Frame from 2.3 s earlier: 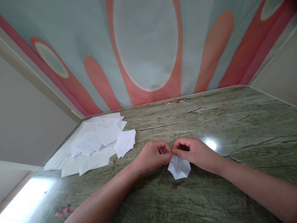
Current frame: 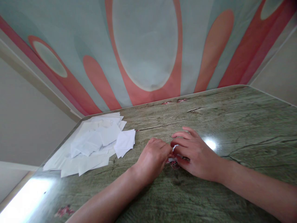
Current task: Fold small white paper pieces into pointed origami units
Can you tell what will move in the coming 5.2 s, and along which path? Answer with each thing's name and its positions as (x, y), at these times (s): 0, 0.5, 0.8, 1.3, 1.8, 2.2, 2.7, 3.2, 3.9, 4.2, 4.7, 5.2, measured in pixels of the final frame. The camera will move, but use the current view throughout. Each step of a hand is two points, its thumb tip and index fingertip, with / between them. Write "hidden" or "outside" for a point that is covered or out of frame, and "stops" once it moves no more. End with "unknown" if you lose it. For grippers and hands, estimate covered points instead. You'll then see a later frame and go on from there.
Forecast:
folded white origami paper: (173, 155) (172, 156) (172, 158) (171, 156) (172, 156) (170, 156) (173, 162) (175, 167) (175, 157) (175, 154) (174, 151) (177, 147)
left hand: (172, 153)/(169, 158) (170, 152)/(169, 156) (172, 155)/(170, 158) (173, 153)/(169, 155) (172, 152)/(168, 154) (166, 149)/(165, 151) (169, 153)/(170, 153) (170, 159)/(167, 158) (172, 152)/(174, 150) (172, 152)/(172, 138) (171, 148)/(172, 139) (172, 149)/(172, 151)
right hand: (176, 155)/(176, 158) (176, 154)/(176, 158) (174, 156)/(173, 157) (175, 156)/(174, 159) (176, 155)/(172, 157) (175, 154)/(173, 157) (176, 155)/(174, 160) (176, 163)/(177, 164) (173, 154)/(177, 153) (175, 147)/(174, 149) (175, 145)/(175, 145) (176, 144)/(178, 148)

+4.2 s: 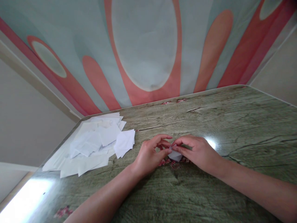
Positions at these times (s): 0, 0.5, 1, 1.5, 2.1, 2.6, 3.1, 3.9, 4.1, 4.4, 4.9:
folded white origami paper: (175, 154) (174, 151) (176, 148) (170, 142) (176, 144) (177, 151) (175, 149) (174, 152) stops
left hand: (171, 152)/(172, 139) (170, 148)/(172, 139) (171, 149)/(171, 151) (165, 139)/(165, 142) (170, 144)/(168, 143) (176, 149)/(175, 144) (173, 145)/(174, 146) (174, 144)/(173, 148) (173, 144)/(173, 149) (174, 145)/(173, 151) (173, 145)/(172, 144)
right hand: (174, 147)/(174, 149) (175, 145)/(174, 145) (176, 144)/(178, 148) (177, 142)/(176, 142) (178, 138)/(174, 140) (177, 142)/(177, 141) (179, 142)/(175, 141) (178, 143)/(175, 144) (178, 144)/(174, 145) (179, 144)/(173, 144) (177, 146)/(173, 145)

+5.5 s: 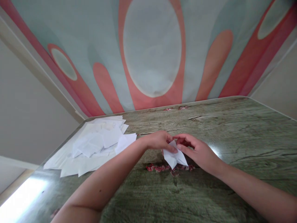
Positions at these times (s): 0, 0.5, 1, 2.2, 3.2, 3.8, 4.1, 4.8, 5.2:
folded white origami paper: (174, 155) (182, 151) (185, 147) (183, 145) stops
left hand: (178, 153)/(172, 152) (181, 145)/(175, 145) (184, 142)/(181, 143) (177, 136)/(175, 139) (182, 146)/(181, 146) (180, 143)/(177, 145) (180, 142)/(180, 147) stops
right hand: (179, 146)/(174, 139) (180, 141)/(179, 143) (182, 138)/(180, 139) (186, 140)/(183, 138) (185, 142)/(183, 141) (184, 143)/(180, 140) (184, 141)/(182, 141) (185, 142)/(178, 142) (185, 143)/(180, 138)

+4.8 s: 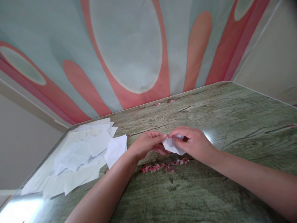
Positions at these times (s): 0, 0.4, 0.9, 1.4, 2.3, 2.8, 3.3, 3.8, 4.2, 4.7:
left hand: (169, 137)/(169, 143) (170, 138)/(171, 144) (171, 141)/(168, 145) (174, 142)/(170, 146) (166, 140)/(163, 143) (170, 143)/(166, 147) (170, 143)/(167, 147) (170, 141)/(166, 147) (169, 137)/(166, 143) (171, 140)/(169, 143)

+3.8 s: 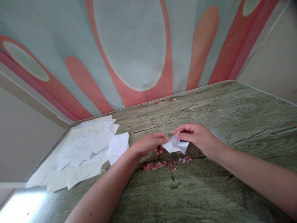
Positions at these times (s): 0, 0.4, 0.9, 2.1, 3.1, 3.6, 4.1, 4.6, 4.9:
folded white origami paper: (176, 144) (175, 142) (177, 142) (177, 141) (172, 137) (174, 135) (173, 135) (172, 133) (174, 132)
left hand: (172, 140)/(168, 145) (172, 135)/(168, 141) (173, 138)/(171, 142) (172, 140)/(171, 143) (172, 139)/(172, 131) (173, 135)/(169, 137) (176, 135)/(172, 137) (176, 135)/(172, 135) (174, 133)/(171, 132)
right hand: (176, 135)/(174, 134) (178, 136)/(174, 135) (179, 137)/(174, 138) (176, 138)/(175, 139) (176, 138)/(171, 137) (179, 130)/(177, 125) (177, 134)/(175, 132) stops

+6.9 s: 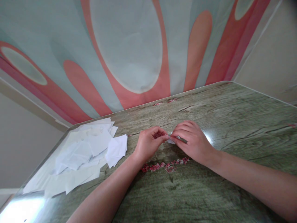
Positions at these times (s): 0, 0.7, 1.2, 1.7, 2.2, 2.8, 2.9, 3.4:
folded white origami paper: (171, 139) (171, 139) (171, 140) (171, 141) (172, 143) (173, 143) stops
left hand: (169, 137)/(167, 137) (165, 138)/(167, 139) (164, 137)/(167, 139) (166, 139)/(170, 139) (168, 141)/(171, 141) (169, 140)/(170, 141) (169, 140)/(170, 141) (171, 141)/(172, 141)

